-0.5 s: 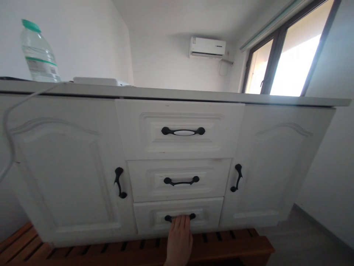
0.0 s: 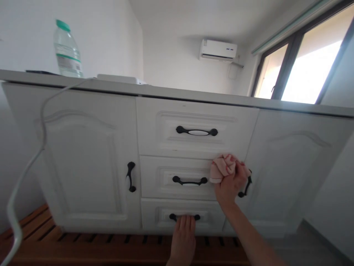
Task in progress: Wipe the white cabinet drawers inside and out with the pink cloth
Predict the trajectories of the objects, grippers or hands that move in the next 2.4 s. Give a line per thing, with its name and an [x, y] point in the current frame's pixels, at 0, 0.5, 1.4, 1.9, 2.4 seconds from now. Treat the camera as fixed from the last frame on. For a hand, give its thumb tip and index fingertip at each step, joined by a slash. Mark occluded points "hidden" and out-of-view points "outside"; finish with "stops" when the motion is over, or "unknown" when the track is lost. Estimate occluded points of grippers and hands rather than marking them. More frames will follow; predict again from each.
pink cloth: [223, 168] [138, 168] [219, 196] [153, 164] [156, 194]
right hand: [216, 172]/[231, 160] [138, 175]/[127, 163] [223, 198]/[214, 192] [149, 172]/[139, 159] [158, 200]/[145, 197]

